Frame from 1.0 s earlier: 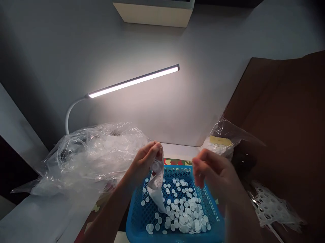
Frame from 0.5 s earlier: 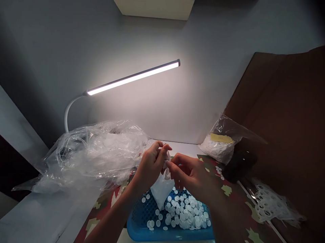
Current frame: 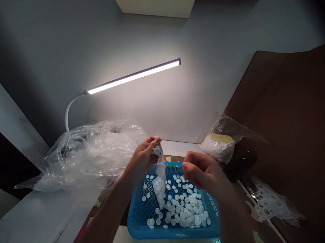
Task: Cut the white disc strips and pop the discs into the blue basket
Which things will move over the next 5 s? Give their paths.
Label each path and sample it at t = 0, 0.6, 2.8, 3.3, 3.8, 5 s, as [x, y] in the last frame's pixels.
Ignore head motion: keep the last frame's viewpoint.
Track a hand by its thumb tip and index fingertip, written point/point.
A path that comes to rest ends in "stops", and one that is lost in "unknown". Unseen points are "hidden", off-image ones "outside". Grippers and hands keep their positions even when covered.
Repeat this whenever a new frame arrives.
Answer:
translucent white sheet of discs: [160, 178] [162, 178] [158, 181] [158, 183] [158, 186] [158, 179]
left hand: [164, 141]/[162, 145] [172, 145]/[169, 150] [168, 147]/[167, 151] unknown
right hand: [180, 163]/[187, 176] [173, 161]/[176, 177] [173, 168]/[182, 184] [186, 172]/[193, 193] [167, 171]/[177, 187] outside

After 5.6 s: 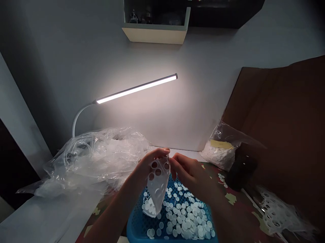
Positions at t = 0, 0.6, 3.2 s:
translucent white sheet of discs: [158, 185] [146, 181] [150, 183]
left hand: [166, 151]/[161, 158] [155, 142]/[150, 148] [159, 145]/[150, 155]
right hand: [172, 158]/[176, 176] [175, 190]/[189, 202] [161, 186]/[157, 189]

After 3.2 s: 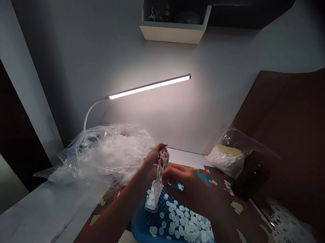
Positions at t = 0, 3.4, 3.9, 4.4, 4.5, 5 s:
left hand: [168, 144]/[159, 153] [163, 142]/[154, 149] [170, 144]/[162, 153] [164, 141]/[153, 150] [165, 142]/[153, 152] [174, 149]/[172, 151]
right hand: [169, 185]/[165, 187] outside [170, 169]/[167, 166] outside [176, 207]/[178, 212] [174, 171]/[169, 168]

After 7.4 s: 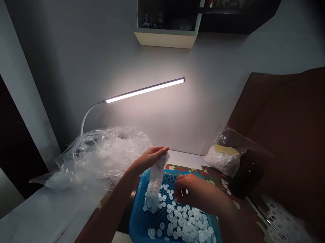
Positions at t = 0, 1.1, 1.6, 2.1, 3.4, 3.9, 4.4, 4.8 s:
translucent white sheet of discs: [156, 180] [158, 193] [158, 190] [160, 193] hidden [153, 198] [153, 195] [153, 192]
left hand: [169, 147]/[162, 157] [163, 168]/[159, 175] [160, 169]/[156, 175] [163, 174]/[158, 179] unknown
right hand: [182, 198]/[179, 204] [162, 179]/[159, 192] [168, 178]/[166, 190] [168, 180]/[171, 195] [167, 185]/[172, 201] [164, 182]/[167, 196] [166, 195]/[173, 207] [160, 189]/[168, 204]

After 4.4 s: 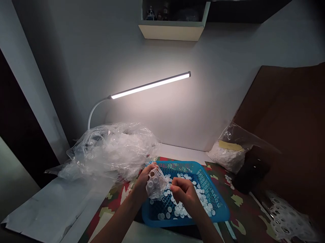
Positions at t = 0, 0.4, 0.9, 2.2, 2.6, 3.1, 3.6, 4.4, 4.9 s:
translucent white sheet of discs: [159, 187] [159, 184] [161, 181] [159, 175] [155, 181] [156, 187] [160, 186] [159, 181] [155, 180]
right hand: [172, 187]/[178, 198] [166, 181]/[173, 195] [168, 179]/[167, 191] [188, 179]/[188, 194] [174, 177]/[182, 189] [163, 166]/[158, 176] [167, 166]/[167, 177] [175, 173]/[173, 185] [186, 180]/[191, 195]

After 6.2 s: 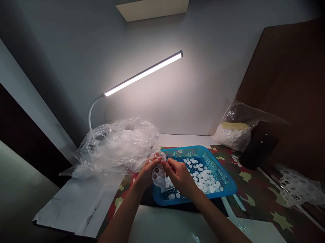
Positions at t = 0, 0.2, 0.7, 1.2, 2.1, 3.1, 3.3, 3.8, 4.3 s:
right hand: [165, 163]/[168, 175] [166, 168]/[170, 179] [168, 170]/[175, 175] [165, 173]/[168, 181] [165, 179]/[163, 177] [168, 173]/[167, 166] [166, 177]/[167, 167] [170, 173]/[168, 172] [171, 173]/[169, 176]

